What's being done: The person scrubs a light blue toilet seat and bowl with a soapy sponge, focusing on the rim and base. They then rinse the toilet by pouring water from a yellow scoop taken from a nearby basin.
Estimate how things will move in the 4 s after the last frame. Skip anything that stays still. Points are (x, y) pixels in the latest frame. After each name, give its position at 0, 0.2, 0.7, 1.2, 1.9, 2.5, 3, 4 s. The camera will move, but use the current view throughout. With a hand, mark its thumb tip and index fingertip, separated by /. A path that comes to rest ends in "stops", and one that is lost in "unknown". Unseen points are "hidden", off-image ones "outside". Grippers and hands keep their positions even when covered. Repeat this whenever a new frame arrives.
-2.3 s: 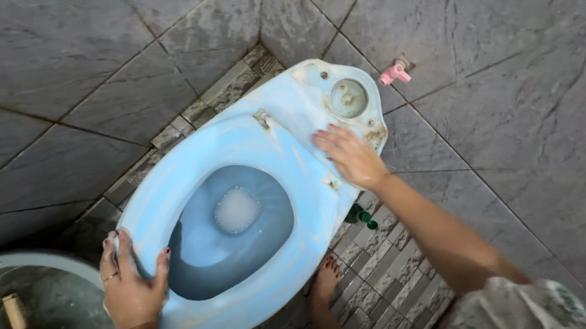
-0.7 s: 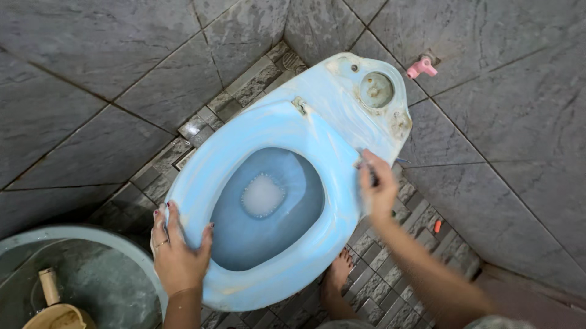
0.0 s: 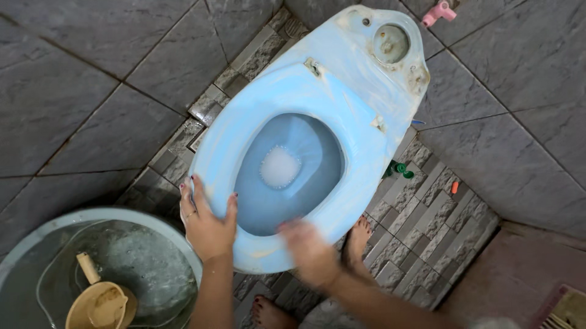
small dark soapy sponge: hidden hidden hidden (239, 272) (297, 246) (300, 243) (296, 246) (296, 238)
left hand: (233, 196)/(193, 176) (233, 196)/(194, 176) (237, 194)/(193, 175) (217, 241)/(209, 219) (223, 268)/(209, 253) (223, 267)/(217, 249) (233, 242)/(232, 211) (250, 192)/(242, 181)
right hand: (293, 242)/(287, 221) (299, 243)/(287, 227) (276, 250)/(266, 231) (247, 272)/(241, 272) (299, 248)/(288, 234) (300, 246)/(290, 227) (296, 251)/(287, 233) (296, 245)/(293, 225)

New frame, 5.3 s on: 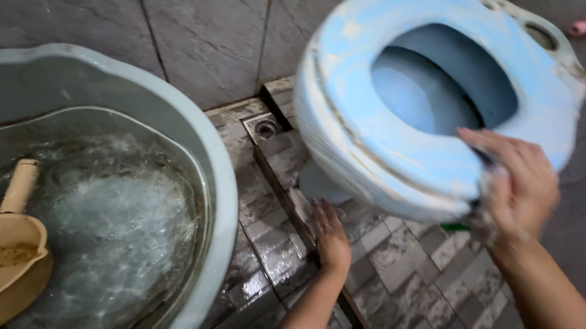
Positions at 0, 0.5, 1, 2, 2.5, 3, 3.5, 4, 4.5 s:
small dark soapy sponge: (485, 164) (356, 246) hidden hidden hidden hidden hidden hidden hidden
left hand: (339, 226)/(327, 200) (320, 244)/(325, 213) (311, 270)/(325, 247) (327, 272)/(333, 250) (327, 272)/(329, 259) (329, 272)/(329, 265) (339, 273)/(344, 258) (328, 269)/(339, 256) (321, 275)/(330, 262)
right hand: (493, 172)/(471, 143) (367, 269)/(355, 251) (373, 219)/(368, 208) (348, 219)/(345, 213) (341, 220)/(338, 213) (345, 216)/(343, 208) (362, 209)/(361, 200) (355, 210)/(355, 199) (356, 209)/(355, 197)

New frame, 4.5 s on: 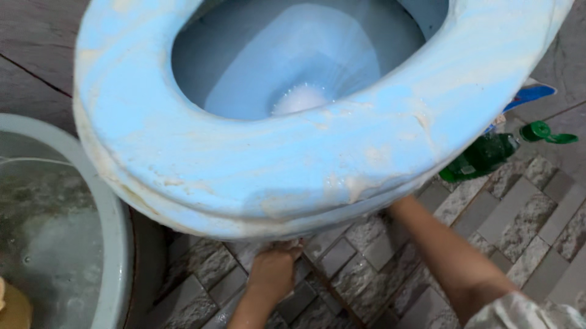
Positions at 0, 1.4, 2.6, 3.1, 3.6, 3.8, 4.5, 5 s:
small dark soapy sponge: hidden hidden hidden (395, 176) (333, 197) hidden hidden hidden
yellow plastic water scoop: (11, 306) (11, 306) (11, 306) (11, 306) (11, 306) (11, 306) (11, 306) (3, 290)
left hand: (288, 266)/(300, 249) (310, 257)/(309, 231) (309, 256)/(308, 229) (307, 257)/(304, 227) (224, 291)/(221, 283) outside outside outside
right hand: (324, 183)/(322, 170) (342, 167)/(342, 154) (368, 156)/(368, 146) (384, 168)/(381, 157) (338, 210)/(327, 194) (278, 235)/(246, 222) outside (9, 279)/(8, 247)

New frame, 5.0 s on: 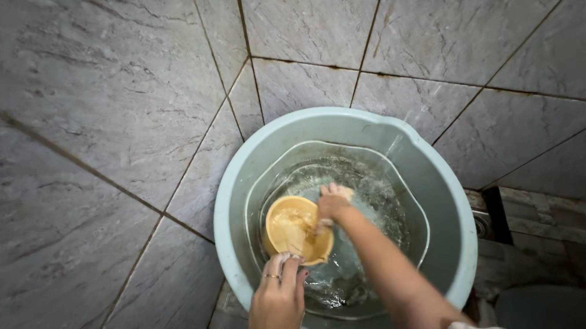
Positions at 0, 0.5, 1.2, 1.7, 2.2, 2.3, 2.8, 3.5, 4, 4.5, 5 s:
yellow plastic water scoop: (299, 229) (328, 223) (518, 197) outside outside outside outside (371, 245) (354, 264) outside outside
left hand: (303, 273)/(298, 260) (303, 263)/(297, 250) (464, 294)/(449, 277) outside outside outside (559, 294)/(554, 284) (308, 316)/(317, 279) (345, 322)/(342, 320) outside/(577, 259) outside
right hand: (320, 233)/(323, 212) (349, 237)/(354, 238) (521, 245)/(506, 245) outside outside outside outside (389, 274)/(395, 266) (376, 294)/(366, 317) outside outside

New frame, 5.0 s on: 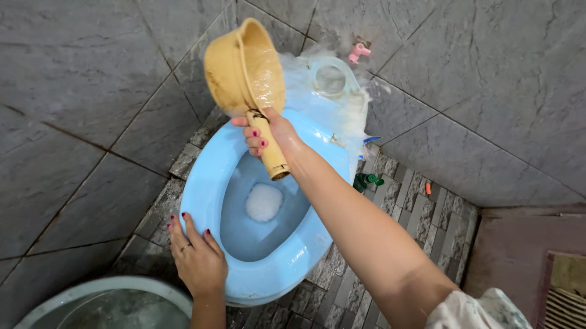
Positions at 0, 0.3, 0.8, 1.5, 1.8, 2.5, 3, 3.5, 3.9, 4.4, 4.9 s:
yellow plastic water scoop: (245, 71) (260, 125) (197, 292) (138, 313) (179, 328) outside (251, 253) (185, 281) outside outside (130, 283)
left hand: (207, 232)/(187, 215) (221, 235)/(213, 212) (232, 269)/(223, 250) outside outside (214, 320)/(201, 304) (284, 299)/(273, 275) (213, 299)/(219, 287) outside outside outside
right hand: (261, 112)/(235, 129) (263, 168)/(254, 182) (217, 261)/(214, 249) (170, 309)/(167, 296) (195, 326)/(202, 323) (178, 323)/(187, 325) (272, 273)/(269, 302) (219, 308)/(214, 302) outside/(191, 319) outside (149, 314)/outside

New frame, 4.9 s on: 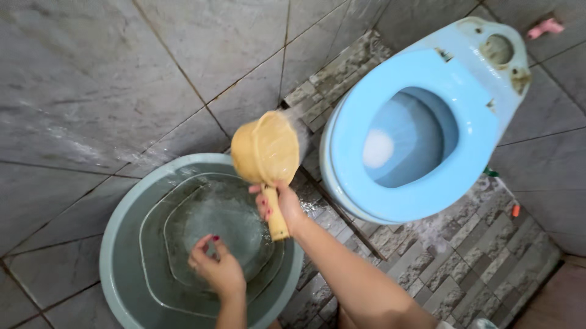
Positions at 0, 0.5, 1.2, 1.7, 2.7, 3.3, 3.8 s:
yellow plastic water scoop: (266, 151) (300, 188) (237, 196) (230, 226) (494, 44) (514, 152) (360, 173)
left hand: (216, 241)/(208, 239) (218, 245)/(212, 243) (208, 274)/(203, 273) (231, 273)/(231, 273) (360, 163)/(366, 128) (377, 179)/(377, 151) (353, 165)/(345, 155)
right hand: (269, 184)/(252, 193) (308, 222)/(286, 236) (258, 205)/(259, 200) (255, 237)/(258, 253) (481, 83)/(468, 94) (507, 187)/(500, 191) (388, 197)/(394, 179)

